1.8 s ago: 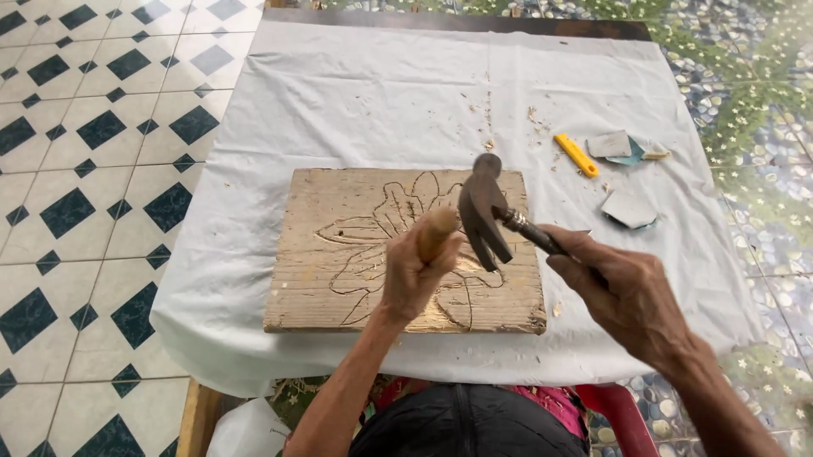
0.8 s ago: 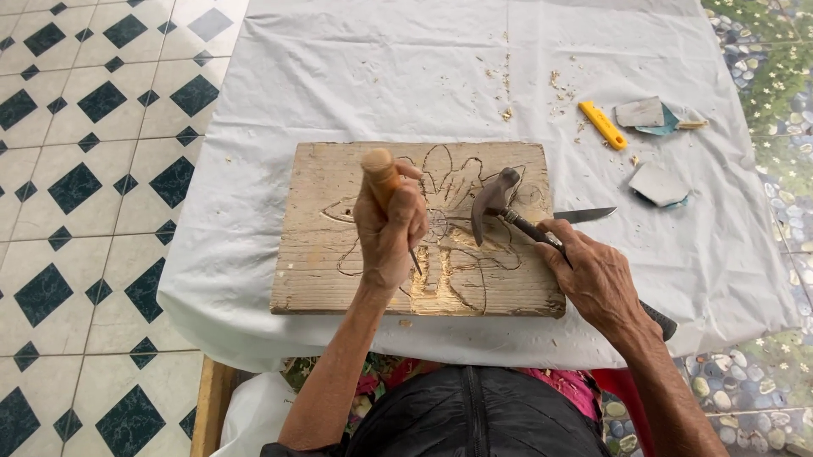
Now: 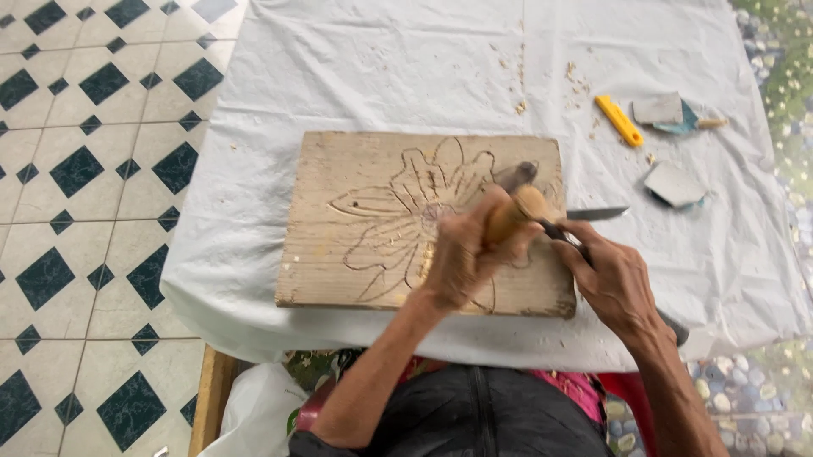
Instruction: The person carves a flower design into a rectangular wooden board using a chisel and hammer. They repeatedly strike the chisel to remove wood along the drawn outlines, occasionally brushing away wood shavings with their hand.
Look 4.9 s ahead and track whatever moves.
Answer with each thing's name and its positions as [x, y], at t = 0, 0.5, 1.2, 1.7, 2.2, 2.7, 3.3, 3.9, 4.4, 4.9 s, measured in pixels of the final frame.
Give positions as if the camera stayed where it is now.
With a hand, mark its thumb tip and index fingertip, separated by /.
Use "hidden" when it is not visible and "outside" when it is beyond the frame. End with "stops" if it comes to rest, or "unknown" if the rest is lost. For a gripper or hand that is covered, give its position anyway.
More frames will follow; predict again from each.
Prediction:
chisel with wooden handle: [493, 228] [517, 250] [522, 252] [517, 252] [512, 257] [511, 256] [389, 199] [363, 206] [398, 215] [433, 213]
claw hammer: [549, 226] [641, 266] [657, 273] [672, 275] [628, 285] [646, 280] [574, 279] [569, 284] [568, 282] [505, 196]
left hand: [542, 236]/[520, 223] [562, 243]/[541, 238] [557, 249]/[546, 245] [560, 257]/[549, 238] [556, 263]/[543, 239] [554, 263]/[542, 242] [427, 188]/[426, 199] [386, 189]/[383, 183] [432, 205]/[427, 213] [469, 211]/[444, 226]
right hand: [562, 247]/[559, 230] [642, 292]/[632, 287] [640, 302]/[626, 275] [652, 300]/[633, 280] [630, 311]/[609, 290] [634, 314]/[613, 290] [593, 318]/[581, 291] [589, 316]/[581, 289] [591, 316]/[584, 286] [625, 220]/[596, 211]

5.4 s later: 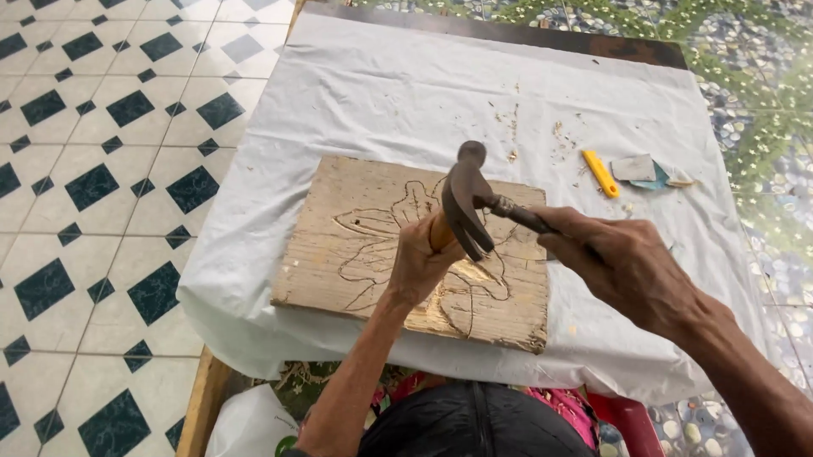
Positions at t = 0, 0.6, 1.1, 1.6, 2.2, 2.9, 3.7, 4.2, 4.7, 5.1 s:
chisel with wooden handle: [437, 237] [346, 228] [381, 231] [425, 242] [385, 236] [392, 238] [438, 242] [439, 246] [386, 231] [347, 237]
claw hammer: [500, 208] [515, 287] [509, 287] [548, 257] [555, 251] [533, 259] [509, 222] [518, 221] [525, 245] [529, 278]
left hand: [464, 242]/[444, 253] [348, 197]/[348, 211] [405, 226]/[400, 226] [454, 243]/[443, 250] [416, 230]/[411, 242] [416, 232]/[416, 236] [472, 250]/[459, 252] [467, 248]/[447, 255] [415, 226]/[409, 242] [342, 201]/[343, 226]
right hand: [546, 253]/[525, 223] [539, 315]/[531, 288] [530, 311]/[523, 289] [578, 295]/[571, 271] [573, 289]/[557, 263] [551, 294]/[540, 268] [558, 263]/[544, 224] [569, 253]/[558, 216] [548, 282]/[533, 260] [555, 314]/[547, 292]

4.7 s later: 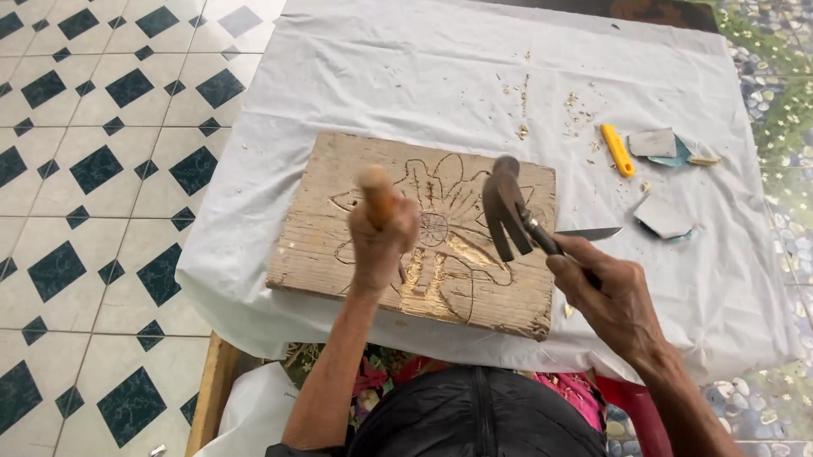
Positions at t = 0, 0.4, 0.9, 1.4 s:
chisel with wooden handle: [382, 213] [342, 220] [368, 215] [356, 215]
claw hammer: [531, 226] [536, 260] [526, 270] [527, 268]
left hand: [412, 207]/[407, 224] [335, 182]/[338, 209] [397, 209]/[390, 214] [378, 203]/[373, 191]
right hand: [555, 266]/[540, 242] [563, 297]/[555, 274] [551, 299]/[547, 278] [549, 300]/[546, 278]

